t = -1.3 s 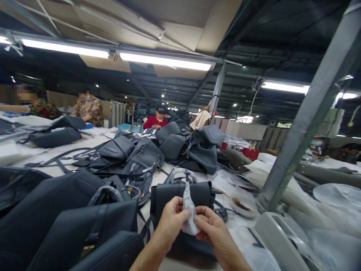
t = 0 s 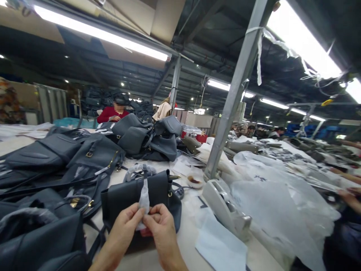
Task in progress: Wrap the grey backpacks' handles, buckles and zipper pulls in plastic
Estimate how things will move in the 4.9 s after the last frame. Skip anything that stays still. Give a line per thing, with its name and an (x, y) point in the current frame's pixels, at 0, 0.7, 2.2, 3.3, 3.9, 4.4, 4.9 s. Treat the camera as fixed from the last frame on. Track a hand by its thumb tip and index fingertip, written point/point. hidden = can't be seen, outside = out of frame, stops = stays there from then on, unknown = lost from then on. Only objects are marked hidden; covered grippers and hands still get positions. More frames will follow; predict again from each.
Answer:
grey backpack with wrapped handle: (141, 207) (139, 209) (139, 199) (141, 200) (138, 199) stops
left hand: (149, 210)/(147, 217) (146, 207)/(143, 218) (127, 198)/(122, 206) (127, 198)/(130, 198) (125, 199)/(126, 206) (127, 201)/(130, 205) (127, 202)/(131, 205)
right hand: (141, 213)/(148, 217) (129, 172)/(129, 158) (158, 157)/(146, 163) (182, 192)/(189, 195) (131, 205)/(135, 213) (130, 206)/(133, 208) (133, 205)/(141, 196)

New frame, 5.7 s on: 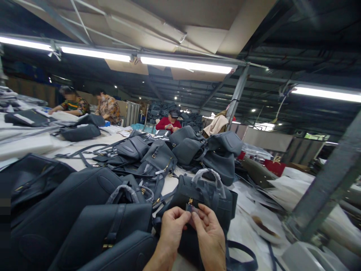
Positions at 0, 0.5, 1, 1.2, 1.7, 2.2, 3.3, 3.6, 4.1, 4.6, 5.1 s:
small clear plastic piece: (191, 217) (191, 216) (190, 215) (190, 216) (189, 215) (188, 216) (189, 214) (189, 214) (190, 211) (190, 206) (193, 207)
left hand: (193, 211)/(189, 220) (192, 212)/(185, 222) (192, 212)/(183, 220) (193, 214)/(189, 213) (193, 214)/(188, 217) (188, 212)/(188, 213) (192, 211)/(187, 219) (190, 209)/(189, 219) (191, 209)/(187, 221) (198, 215)/(193, 219) (199, 212)/(193, 215)
right hand: (194, 212)/(198, 207) (195, 210)/(200, 209) (194, 211)/(199, 210) (196, 212)/(199, 210) (191, 209)/(198, 208) (191, 207)/(198, 206) (191, 207)/(196, 204) (189, 209)/(195, 204) (186, 216)/(191, 202) (194, 207)/(194, 200) (267, 238)/(260, 236)

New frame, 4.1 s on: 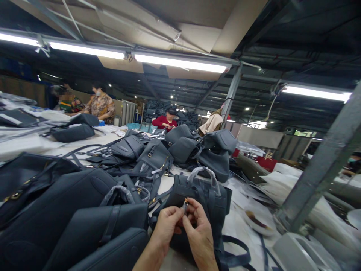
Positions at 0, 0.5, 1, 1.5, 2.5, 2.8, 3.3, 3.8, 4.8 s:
left hand: (186, 207)/(183, 219) (193, 213)/(188, 217) (193, 210)/(188, 213) (192, 211)/(187, 212) (188, 212)/(188, 223) (186, 212)/(188, 224) (186, 215)/(185, 198) (189, 209)/(188, 209) (189, 213)/(187, 219)
right hand: (182, 214)/(186, 200) (190, 205)/(189, 198) (258, 231)/(251, 229) outside (260, 259)/(267, 267) (188, 206)/(195, 209) (190, 206)/(194, 207) stops

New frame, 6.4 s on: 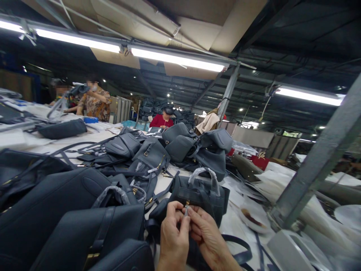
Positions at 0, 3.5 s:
right hand: (188, 207)/(186, 212) (201, 159)/(200, 160)

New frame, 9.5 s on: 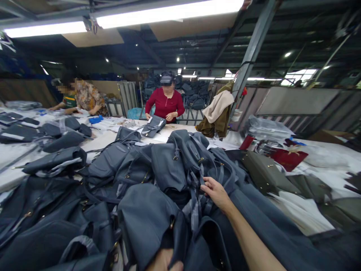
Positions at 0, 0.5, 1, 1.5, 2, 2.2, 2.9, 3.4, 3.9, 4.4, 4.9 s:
grey backpack with long straps: (189, 152) (183, 159) (180, 157) (179, 157) (179, 159) (177, 158) stops
right hand: (202, 186)/(201, 182) (200, 207)/(197, 207) (199, 200)/(197, 204) (199, 190)/(203, 196) (201, 200)/(200, 196) (201, 202)/(201, 196) (200, 203)/(200, 197) (199, 201)/(201, 199) (193, 191)/(199, 193) (204, 180)/(208, 192) (211, 174)/(212, 185)

